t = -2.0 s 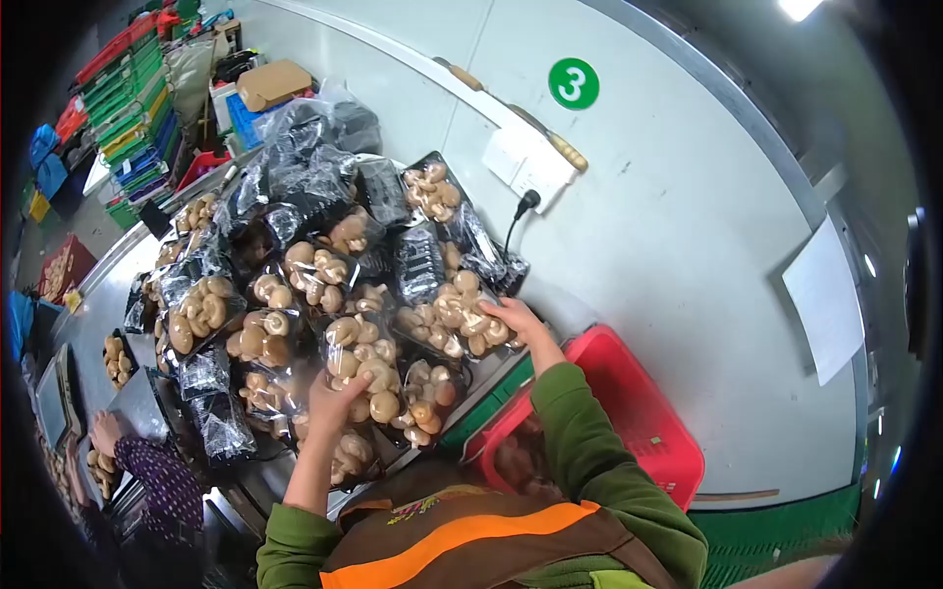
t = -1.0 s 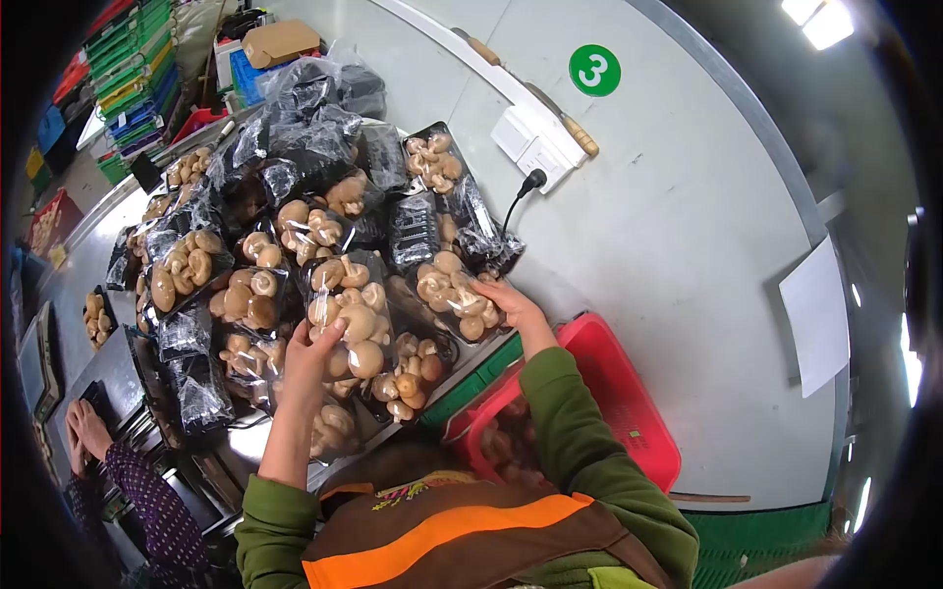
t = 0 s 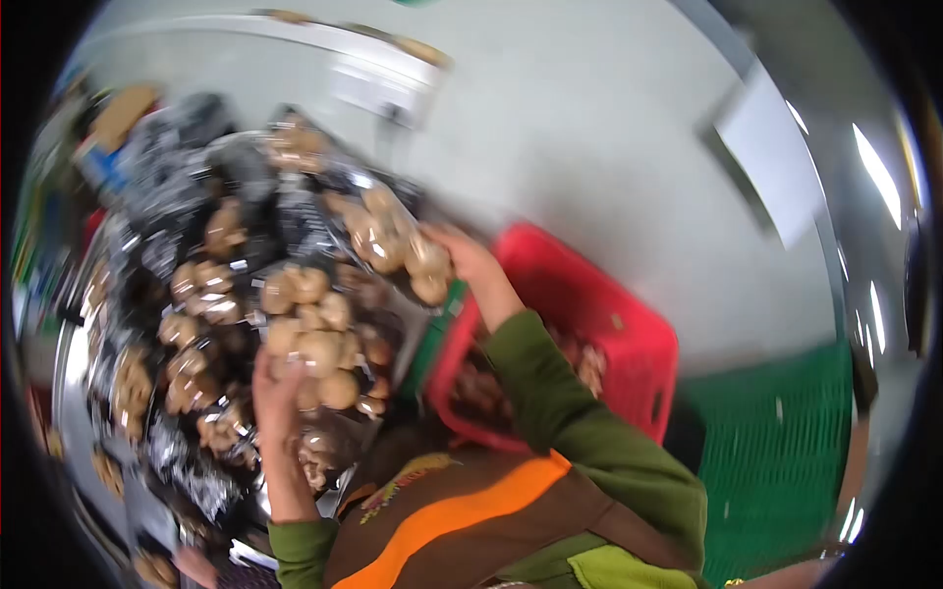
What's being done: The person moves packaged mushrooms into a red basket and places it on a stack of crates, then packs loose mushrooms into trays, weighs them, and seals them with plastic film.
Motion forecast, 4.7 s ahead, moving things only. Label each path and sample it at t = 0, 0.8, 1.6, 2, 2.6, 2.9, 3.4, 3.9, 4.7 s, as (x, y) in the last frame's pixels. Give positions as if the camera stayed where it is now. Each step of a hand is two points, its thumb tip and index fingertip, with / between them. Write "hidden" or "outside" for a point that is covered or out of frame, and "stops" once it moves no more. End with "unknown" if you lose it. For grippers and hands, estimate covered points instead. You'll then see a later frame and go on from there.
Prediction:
wrapped mushroom tray: (309, 339) (496, 313) (505, 311) stops
wrapped mushroom tray: (395, 243) (576, 341) (552, 336) (564, 336) (542, 332) stops
left hand: (300, 362)/(285, 333) (510, 318)/(481, 300) (512, 336)/(513, 303) (511, 336)/(517, 303) (513, 329)/(511, 301) (523, 325)/(518, 301) (520, 319)/(517, 301) (442, 334)/(434, 318) (181, 307)/(149, 313)
right hand: (423, 227)/(406, 231) (590, 342)/(582, 347) (562, 337)/(559, 340) (577, 340)/(576, 340) (569, 343)/(584, 335) (586, 365)/(600, 353) (571, 422)/(569, 404) (580, 420)/(579, 406) (301, 298)/(304, 274)

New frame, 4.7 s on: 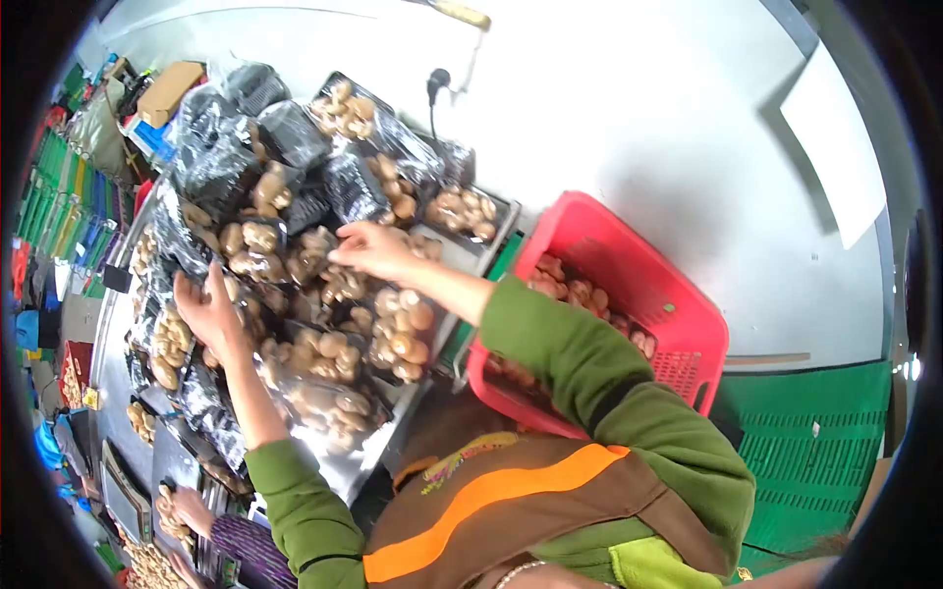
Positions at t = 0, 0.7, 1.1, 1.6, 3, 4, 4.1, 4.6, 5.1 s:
wrapped mushroom tray: (253, 250) (262, 245) (519, 269) (610, 339) hidden hidden hidden hidden hidden
wrapped mushroom tray: hidden (161, 268) (276, 271) (477, 279) (541, 289) stops
wrapped mushroom tray: hidden (394, 250) (394, 250) (394, 250) (394, 250) (403, 257) (383, 267) (403, 344) (420, 358)
wrapped mushroom tray: (169, 346) (169, 346) (169, 346) (169, 346) (169, 346) (170, 343) (169, 346) (235, 366) (262, 365)
left hand: (212, 265)/(182, 271) (131, 268)/(126, 274) (215, 271)/(206, 254) (492, 261)/(508, 257) (357, 315)/(334, 304) (168, 345)/(164, 347) (165, 350)/(158, 348) (198, 375)/(213, 362) (224, 369)/(242, 350)
right hand: (333, 258)/(338, 236) (274, 220)/(273, 215) (567, 303)/(556, 277) (623, 366)/(626, 358) (566, 272)/(562, 256) (413, 246)/(417, 241) (399, 265)/(396, 268) (415, 347)/(402, 343) (422, 361)/(403, 342)

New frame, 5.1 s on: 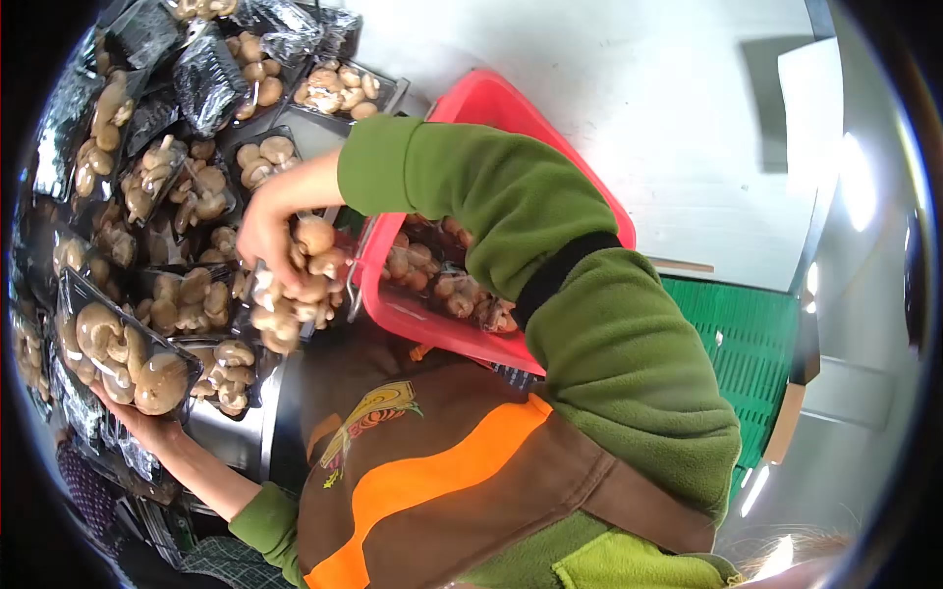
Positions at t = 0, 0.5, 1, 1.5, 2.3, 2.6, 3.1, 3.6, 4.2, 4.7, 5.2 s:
wrapped mushroom tray: (299, 283) (464, 249) (411, 269) stops
wrapped mushroom tray: (122, 353) (193, 301) (302, 209) (516, 298) hidden hidden hidden hidden (485, 300) stops
wrapped mushroom tray: hidden hidden hidden hidden (330, 309) (330, 309) (324, 290) (324, 352) (514, 430) (530, 224) (571, 217)
wrapped mushroom tray: hidden hidden hidden hidden hidden hidden hidden hidden (225, 370) (237, 406) (586, 220)
left hand: (89, 379)/(100, 338) (149, 323)/(168, 302) (225, 223)/(234, 201) (336, 261)/(311, 238) (356, 408)/(332, 402) (351, 397)/(316, 394) (336, 387)/(304, 394) (347, 401)/(321, 399) (197, 382)/(197, 371) (223, 423)/(229, 385) (494, 255)/(466, 207)
right hand: (303, 287)/(275, 264) (490, 263)/(469, 217) (449, 245)/(444, 199) (530, 307)/(520, 269) (355, 387)/(351, 375) (333, 325)/(342, 314) (321, 305)/(338, 278) (329, 346)/(326, 352) (494, 418)/(453, 410) (526, 194)/(510, 186) (542, 207)/(507, 183)

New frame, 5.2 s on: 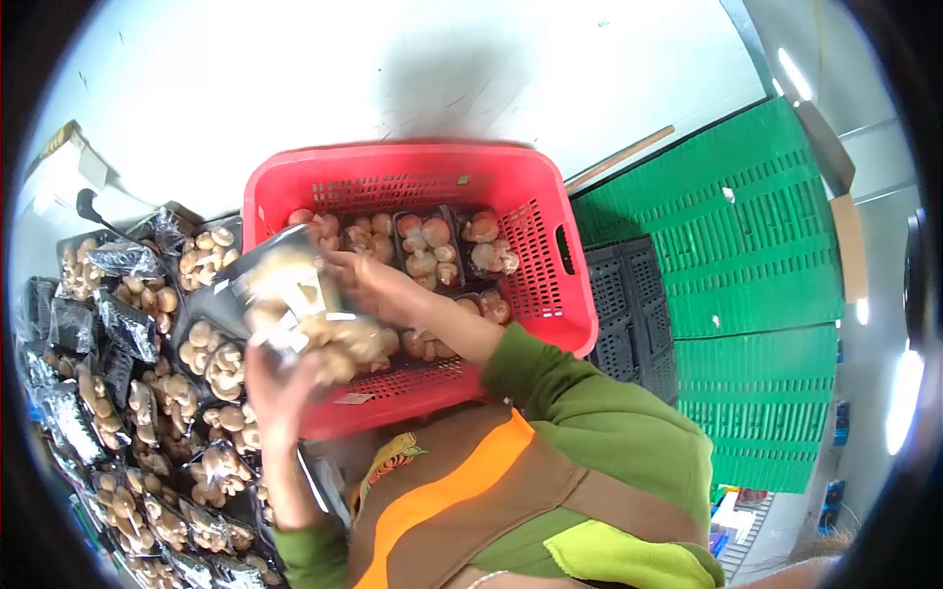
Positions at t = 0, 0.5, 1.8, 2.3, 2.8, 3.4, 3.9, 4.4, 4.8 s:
wrapped mushroom tray: (302, 306) (399, 241) hidden (442, 244) (442, 244) (442, 244) (442, 244) (442, 244) hidden
wrapped mushroom tray: hidden (150, 544) (161, 524) (213, 394) (316, 248) stops
wrapped mushroom tray: hidden (114, 537) (118, 531) (216, 444) (474, 250) hidden hidden hidden hidden
wrapped mushroom tray: hidden hidden hidden hidden hidden (145, 537) (130, 491) (503, 226) (455, 242)
wrapped mushroom tray: hidden hidden hidden hidden hidden hidden (162, 573) (221, 462) (341, 308)
left hand: (311, 359)/(281, 325) (231, 424)/(211, 413) unknown
right hand: (350, 264)/(327, 253) (380, 227)/(399, 204) (148, 520)/(159, 500) unknown

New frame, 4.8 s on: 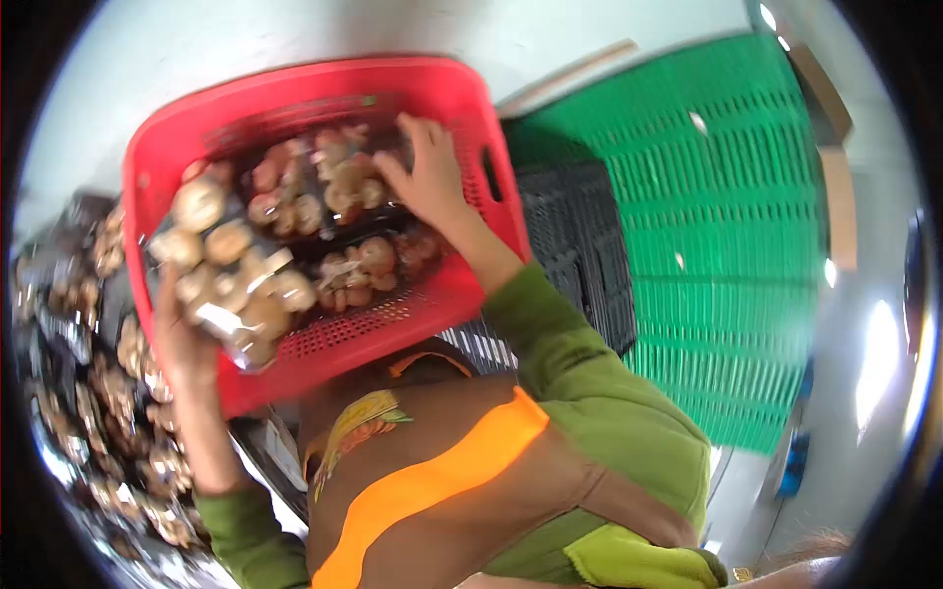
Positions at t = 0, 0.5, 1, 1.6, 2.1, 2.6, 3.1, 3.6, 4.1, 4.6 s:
wrapped mushroom tray: (231, 268) (289, 282) hidden hidden (267, 305) (267, 305) (267, 305) (267, 305) hidden hidden
wrapped mushroom tray: hidden (169, 507) (169, 507) (174, 524) (271, 266) (367, 283) (385, 275) (380, 266) hidden hidden
wrapped mushroom tray: hidden hidden (160, 562) (157, 565) (130, 532) (203, 265) (433, 211) (439, 227) (405, 233) hidden
left hand: (169, 267)/(191, 250) (182, 421)/(156, 421) (160, 567)/outside (159, 574)/(162, 568) (113, 528)/(100, 497) (172, 330)/(186, 303) (415, 286)/(404, 242) (398, 287)/(394, 245) (313, 372)/(295, 344) outside
right hand: (381, 164)/(407, 118) (285, 306)/(262, 271) (153, 513)/(122, 500) (180, 534)/(155, 531) (294, 333)/(236, 237) (380, 302)/(351, 244) (450, 212)/(444, 172) (456, 226)/(482, 195) (392, 252)/(389, 202) (220, 582)/(176, 558)

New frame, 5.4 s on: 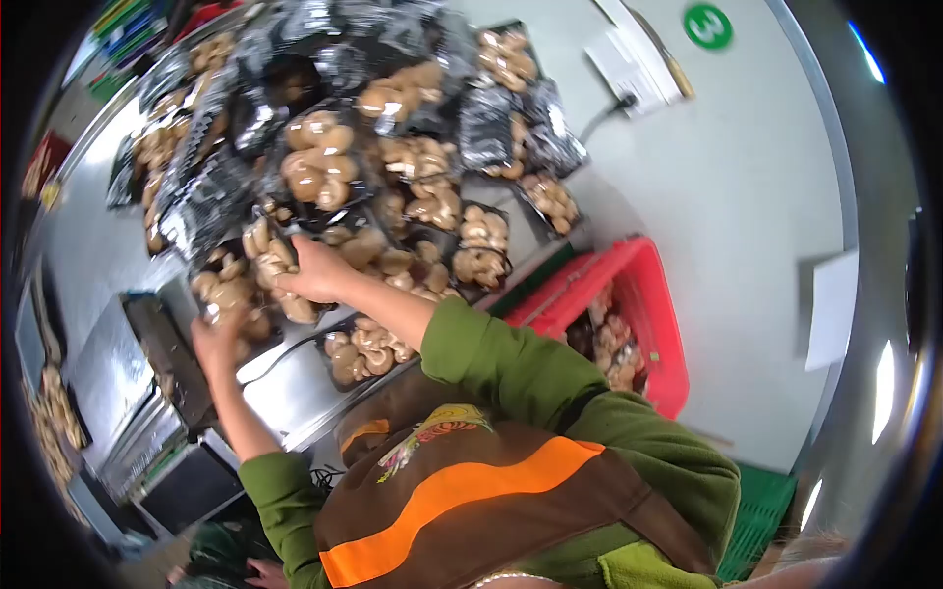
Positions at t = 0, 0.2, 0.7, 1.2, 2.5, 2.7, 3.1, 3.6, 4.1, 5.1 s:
wrapped mushroom tray: (278, 265) (325, 281) (648, 352) (621, 326) stops
wrapped mushroom tray: (230, 299) (228, 337) (631, 322) (617, 294) (606, 292) stops
wrapped mushroom tray: (320, 159) (320, 159) hidden hidden (466, 209) (601, 299) (645, 361) stops
wrapped mushroom tray: hidden hidden hidden hidden hidden hidden (625, 285) (679, 399) (663, 386) (679, 392)
wrapped mushroom tray: (370, 265) (370, 265) (370, 265) (370, 265) (370, 265) (370, 265) (370, 265) (370, 265) (370, 265) (412, 273)
wrapped mushroom tray: hidden hidden hidden hidden hidden hidden hidden hidden (394, 322) (267, 299)
left hand: (237, 306)/(207, 312) (242, 343)/(222, 312) (640, 332)/(616, 282) (623, 305)/(623, 289) (259, 207)/(218, 169) (336, 193)/(290, 150) (583, 265)/(566, 236) (671, 391)/(669, 384) (650, 400)/(666, 382) (256, 252)/(264, 255)
right hand: (274, 283)/(291, 250) (367, 285)/(357, 263) (666, 369)/(655, 354) (639, 336)/(635, 339) (506, 245)/(503, 203) (629, 327)/(630, 297) (656, 370)/(658, 370) (683, 405)/(680, 399) (671, 383)/(680, 381) (431, 319)/(449, 274)

